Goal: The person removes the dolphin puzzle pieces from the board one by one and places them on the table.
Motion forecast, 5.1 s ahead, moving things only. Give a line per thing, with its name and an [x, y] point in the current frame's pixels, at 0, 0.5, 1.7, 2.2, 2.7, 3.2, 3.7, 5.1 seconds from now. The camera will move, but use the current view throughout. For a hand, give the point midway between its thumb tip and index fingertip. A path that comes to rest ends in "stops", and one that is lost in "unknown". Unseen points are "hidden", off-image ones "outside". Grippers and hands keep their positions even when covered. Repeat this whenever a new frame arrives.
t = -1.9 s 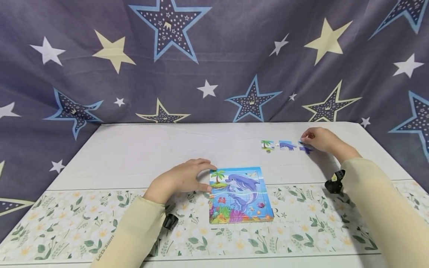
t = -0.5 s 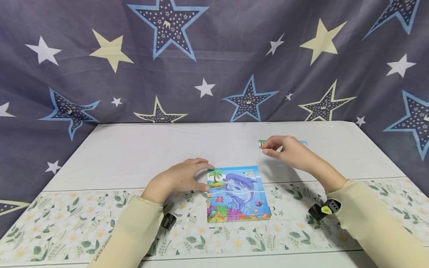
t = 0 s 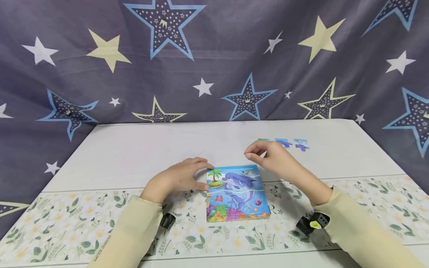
blue water and island edge puzzle piece: [216, 192] [216, 192] [216, 191] [216, 190] [219, 190] [219, 191] [219, 191] [236, 167]
right hand: [241, 156] [224, 171] [218, 188] [219, 190] [219, 190] [220, 185] [220, 185] [238, 162]

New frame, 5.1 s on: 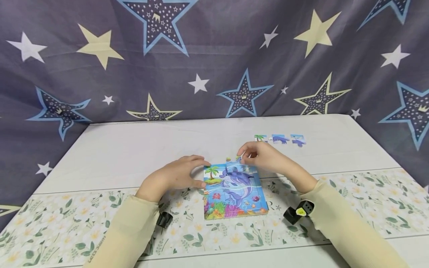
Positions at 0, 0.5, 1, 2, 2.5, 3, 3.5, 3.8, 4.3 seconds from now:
blue water and island edge puzzle piece: [233, 165] [245, 156] [259, 150] [265, 151] stops
right hand: [236, 159] [247, 150] [261, 144] [266, 146] [266, 148] [257, 148] [239, 162] [233, 171] [229, 182]

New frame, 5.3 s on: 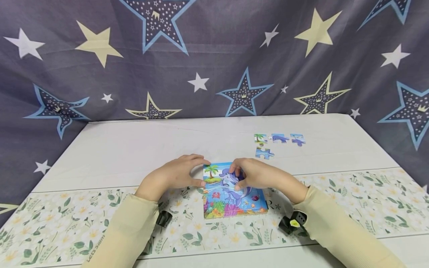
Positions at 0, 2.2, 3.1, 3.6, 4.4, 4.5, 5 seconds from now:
dolphin belly center puzzle piece: [232, 185] [233, 187] [242, 171] [256, 158] [276, 151] [278, 151] [282, 151]
right hand: [228, 181] [226, 177] [235, 167] [251, 151] [270, 140] [272, 140] [276, 140]

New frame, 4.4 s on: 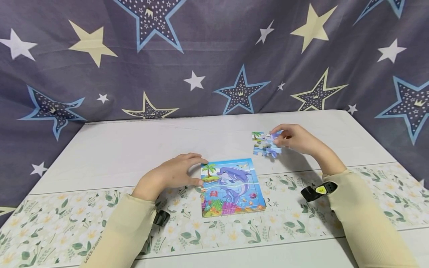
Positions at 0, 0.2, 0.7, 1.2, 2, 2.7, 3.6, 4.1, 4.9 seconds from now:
right hand: [267, 138] [269, 137] [274, 138] [275, 141] [274, 141] [258, 145] [240, 166] [236, 177] [236, 182]

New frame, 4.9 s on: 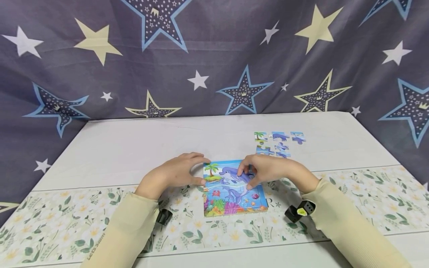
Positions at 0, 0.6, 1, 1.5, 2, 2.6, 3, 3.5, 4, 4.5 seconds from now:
blue water and dolphin edge puzzle piece: [251, 182] [246, 182] [245, 182] [246, 181] [247, 181] [247, 181] [248, 180] [251, 177] [262, 166] [274, 156]
right hand: [239, 182] [239, 182] [238, 181] [239, 182] [239, 182] [240, 181] [241, 179] [243, 176] [254, 164] [264, 154]

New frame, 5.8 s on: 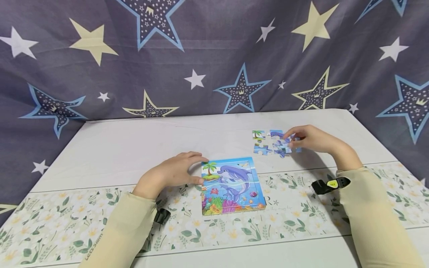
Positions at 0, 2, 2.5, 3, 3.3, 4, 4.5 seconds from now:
blue water and dolphin edge puzzle piece: [290, 146] [300, 148] stops
right hand: [280, 141] [291, 144] [291, 144] [287, 141] [273, 142] [247, 154] [227, 165]

